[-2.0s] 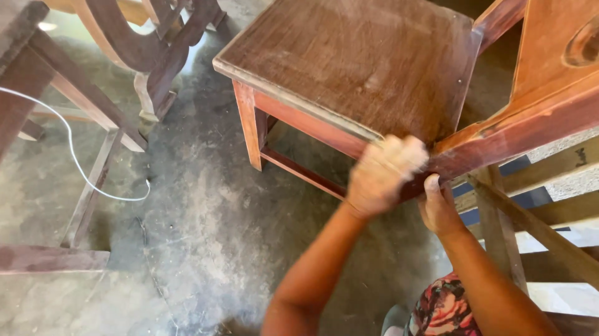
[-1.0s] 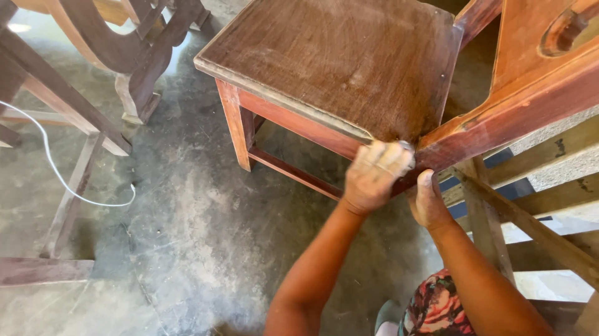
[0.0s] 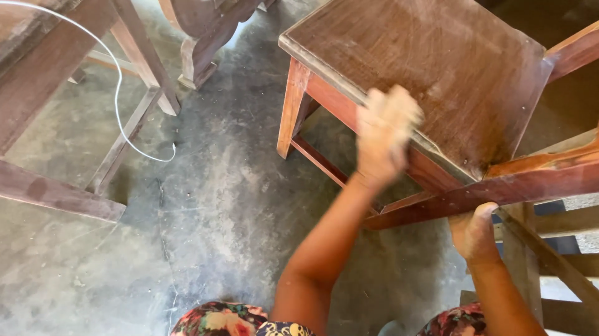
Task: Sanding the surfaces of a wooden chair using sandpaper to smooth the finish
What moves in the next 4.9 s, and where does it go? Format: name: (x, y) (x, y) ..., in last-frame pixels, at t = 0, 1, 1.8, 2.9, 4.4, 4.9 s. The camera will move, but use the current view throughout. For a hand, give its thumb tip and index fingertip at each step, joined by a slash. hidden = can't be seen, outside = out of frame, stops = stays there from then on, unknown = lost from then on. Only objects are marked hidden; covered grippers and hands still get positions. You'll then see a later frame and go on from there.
folded piece of sandpaper: (401, 107) (314, 44) hidden hidden (288, 140) (286, 142)
left hand: (415, 127)/(421, 120) (337, 56)/(298, 35) (339, 85)/(310, 61) (301, 104)/(283, 88) (290, 146)/(282, 141) (286, 142)/(284, 141)
right hand: (494, 206)/(445, 166) (493, 208)/(452, 172) (491, 205)/(445, 171) (493, 211)/(447, 167) (485, 212)/(495, 188) (489, 204)/(472, 175)

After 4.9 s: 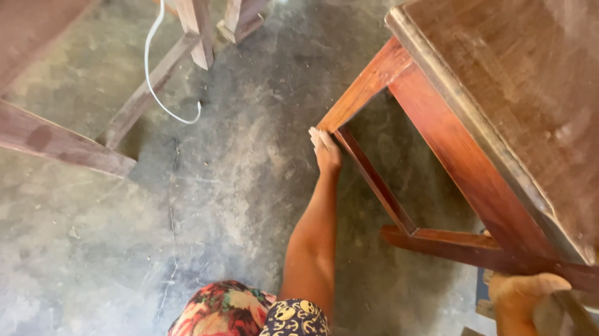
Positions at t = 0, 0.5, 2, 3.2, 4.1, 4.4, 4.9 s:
folded piece of sandpaper: (323, 133) (334, 114) hidden (323, 118) (337, 93) (390, 91) (394, 107)
left hand: (325, 134)/(319, 130) (343, 111)/(339, 107) (417, 78)/(398, 37) (332, 115)/(323, 105) (350, 100)/(347, 85) (412, 111)/(389, 75) (390, 107)/(385, 86)
right hand: (559, 278)/(536, 233) (559, 281)/(549, 236) (578, 297)/(524, 222) (562, 289)/(533, 225) (564, 290)/(531, 223) (560, 289)/(526, 233) (560, 292)/(503, 230)

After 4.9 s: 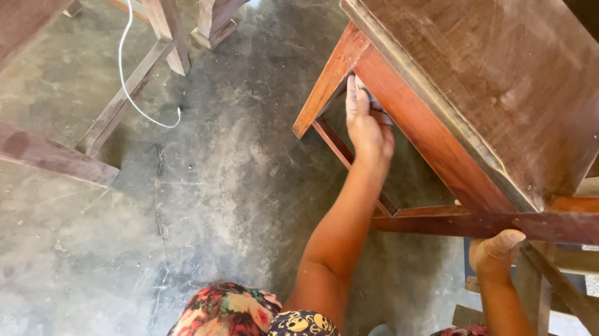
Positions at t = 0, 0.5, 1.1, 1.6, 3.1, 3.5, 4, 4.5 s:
folded piece of sandpaper: (365, 93) (368, 99) (345, 102) (337, 94) (488, 197) (481, 199) (473, 201) (417, 209)
left hand: (360, 93)/(355, 75) (361, 90)/(354, 77) (329, 104)/(332, 98) (327, 94)/(327, 83) (525, 249)/(489, 184) (500, 224)/(471, 171) (489, 235)/(466, 190) (419, 221)/(424, 204)
right hand: (523, 246)/(474, 201) (530, 247)/(480, 198) (524, 244)/(475, 198) (524, 244)/(487, 193) (530, 244)/(506, 199) (539, 229)/(497, 195) (528, 231)/(497, 202) (549, 248)/(498, 189)

